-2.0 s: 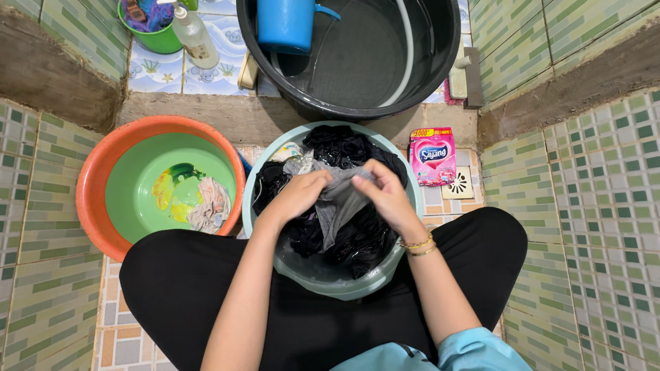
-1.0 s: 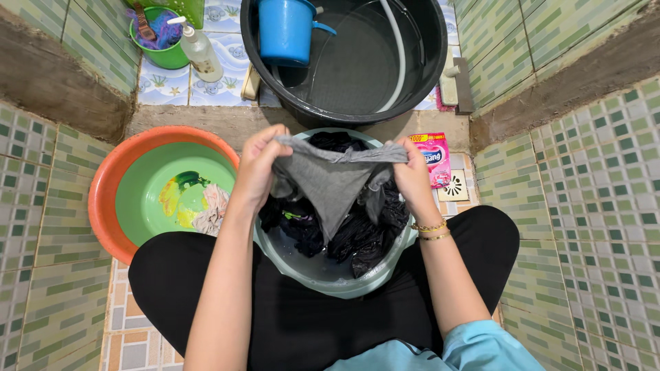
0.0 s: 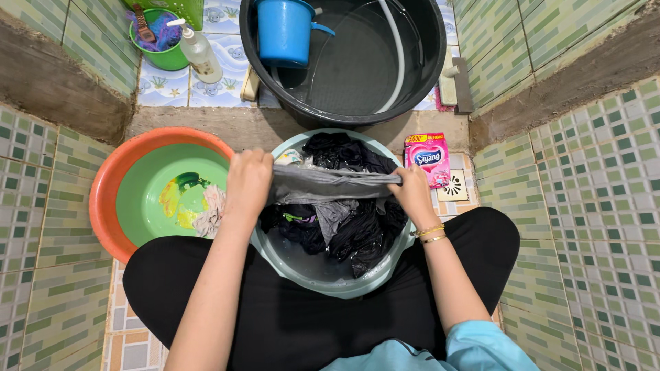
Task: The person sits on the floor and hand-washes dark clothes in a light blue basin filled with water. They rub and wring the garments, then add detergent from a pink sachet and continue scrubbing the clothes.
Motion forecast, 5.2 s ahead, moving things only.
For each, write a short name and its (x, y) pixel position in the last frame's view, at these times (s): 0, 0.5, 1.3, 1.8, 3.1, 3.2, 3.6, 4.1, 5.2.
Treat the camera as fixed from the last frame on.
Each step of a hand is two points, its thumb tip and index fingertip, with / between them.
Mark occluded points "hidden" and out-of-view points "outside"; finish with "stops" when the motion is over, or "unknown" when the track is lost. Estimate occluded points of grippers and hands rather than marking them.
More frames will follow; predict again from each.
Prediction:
gray wet garment: (332, 191) (333, 191) (349, 158) (328, 191) (336, 177) (343, 169) (336, 178) (321, 183) (329, 179)
left hand: (267, 167)/(268, 164) (304, 174)/(290, 161) (311, 133)/(320, 123) (308, 199)/(303, 180) (313, 167)/(307, 170) (316, 155)/(315, 158) (305, 166)/(299, 157) (313, 196)/(310, 179) (325, 187)/(323, 165)
right hand: (388, 183)/(395, 169) (357, 204)/(367, 169) (384, 147)/(378, 134) (358, 197)/(351, 180) (362, 164)/(350, 163) (367, 155)/(355, 150) (361, 164)/(356, 160) (332, 192)/(330, 180) (328, 193)/(328, 175)

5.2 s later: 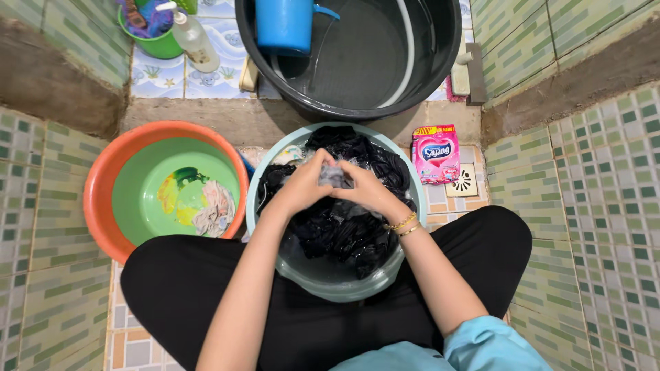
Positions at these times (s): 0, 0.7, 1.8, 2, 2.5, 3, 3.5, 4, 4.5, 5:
gray wet garment: (334, 177) (341, 185) (335, 175) (326, 186) (324, 187) (323, 183) (327, 189) (322, 186) (322, 184) (338, 179)
left hand: (329, 186)/(328, 163) (332, 190)/(330, 174) (312, 163)/(314, 164) (316, 172)/(306, 162) (310, 173)/(308, 169) (319, 165)/(328, 166) (312, 155)/(310, 161) (312, 167)/(312, 164) (316, 161)/(326, 165) (329, 140)/(332, 152)
right hand: (333, 192)/(333, 173) (344, 195)/(344, 187) (347, 161)/(347, 143) (329, 183)/(329, 165) (322, 172)/(330, 161) (320, 154)/(324, 160) (331, 162)/(337, 157) (324, 170)/(329, 169) (314, 150)/(322, 160) (341, 148)/(340, 157)

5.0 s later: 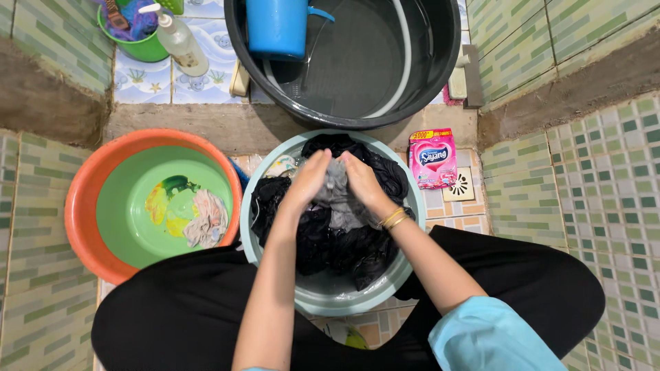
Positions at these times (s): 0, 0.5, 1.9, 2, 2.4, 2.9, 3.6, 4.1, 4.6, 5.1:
gray wet garment: (338, 193) (352, 186) (329, 180) (328, 185) (325, 192) (325, 197) (328, 186) (323, 189) (329, 191) (323, 182)
left hand: (329, 153)/(332, 164) (335, 196)/(330, 185) (318, 194)/(302, 165) (316, 194)/(301, 168) (301, 181)/(304, 168) (316, 174)/(329, 179) (316, 190)/(301, 173) (306, 174)/(318, 176) (314, 173)/(321, 182) (314, 185)/(297, 170)
right hand: (342, 160)/(340, 169) (362, 170)/(352, 169) (328, 198)/(324, 183) (328, 196)/(324, 182) (317, 186)/(319, 177) (320, 170)/(325, 176) (325, 191)/(320, 178) (304, 195)/(315, 189) (305, 202)/(317, 206) (324, 194)/(319, 183)

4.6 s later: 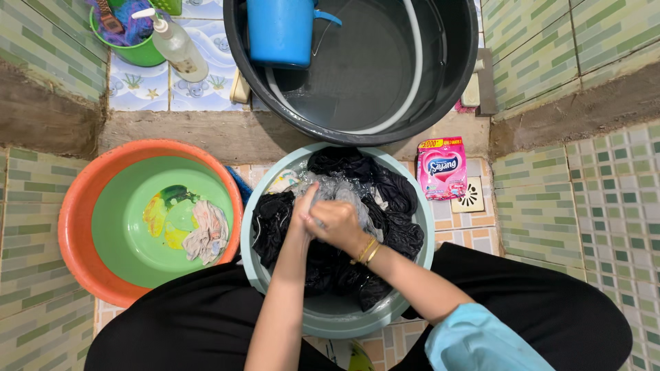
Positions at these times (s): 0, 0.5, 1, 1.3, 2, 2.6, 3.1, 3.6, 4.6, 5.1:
gray wet garment: (332, 202) (326, 190) (319, 195) (319, 207) (342, 176) (330, 211) (344, 214) (344, 201) (339, 197) (346, 203)
left hand: (317, 181)/(324, 190) (316, 192)/(298, 176) (299, 179)/(306, 172) (311, 178)/(322, 180) (323, 177)/(321, 153) (308, 196)/(310, 194) (328, 207)/(322, 187) (338, 188)/(331, 173) (318, 198)/(303, 178) (313, 169)/(318, 170)
right hand: (308, 216)/(320, 220) (327, 204)/(321, 193) (303, 193)/(313, 190) (314, 180)/(321, 187) (379, 170)/(383, 176) (337, 217)/(338, 190) (358, 194)/(360, 188) (357, 197)/(360, 189) (327, 198)/(332, 184) (302, 218)/(307, 206)

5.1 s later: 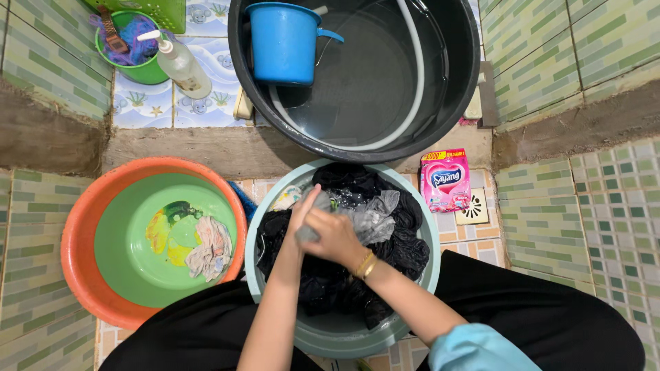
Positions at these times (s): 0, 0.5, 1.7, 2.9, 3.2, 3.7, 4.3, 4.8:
gray wet garment: (351, 221) (346, 224) (346, 217) (348, 217) (332, 215) (349, 212) (336, 216) (336, 215)
left hand: (316, 186)/(322, 187) (318, 190)/(329, 198) (310, 192)/(322, 197) (313, 189)/(324, 193) (318, 187)/(321, 185) (319, 221)/(311, 207) (326, 231)/(312, 203) (308, 210)/(303, 200)
right hand: (307, 237)/(311, 225) (325, 210)/(330, 203) (310, 201)/(317, 208) (306, 204)/(314, 211) (328, 195)/(336, 187) (366, 201)/(356, 189) (336, 226)/(340, 204) (327, 203)/(336, 197)

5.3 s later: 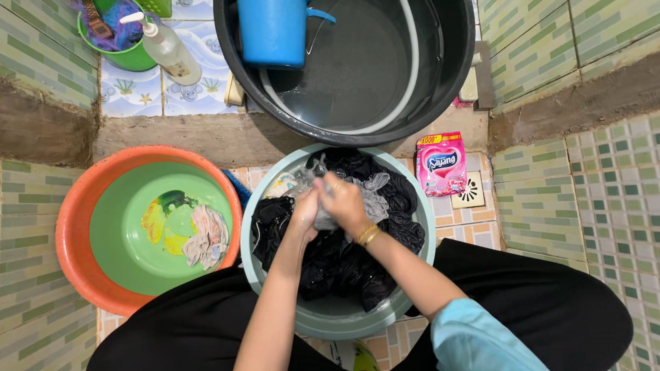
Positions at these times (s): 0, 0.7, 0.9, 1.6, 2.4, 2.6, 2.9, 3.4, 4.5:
gray wet garment: (342, 202) (338, 195) (343, 197) (342, 202) (347, 201) (348, 203) (338, 204) (328, 193) (323, 196)
left hand: (318, 184)/(329, 185) (313, 199)/(306, 181) (298, 179)/(307, 180) (330, 208)/(326, 173) (318, 216)/(311, 169) (326, 198)/(323, 188) (326, 192)/(326, 188) (318, 204)/(308, 186) (311, 171)/(306, 174)
right hand: (314, 183)/(323, 182) (320, 190)/(319, 184) (305, 198)/(312, 190) (324, 174)/(330, 167) (354, 190)/(360, 187) (346, 201)/(352, 192) (355, 210)/(351, 197) (329, 202)/(329, 179) (323, 180)/(329, 173)

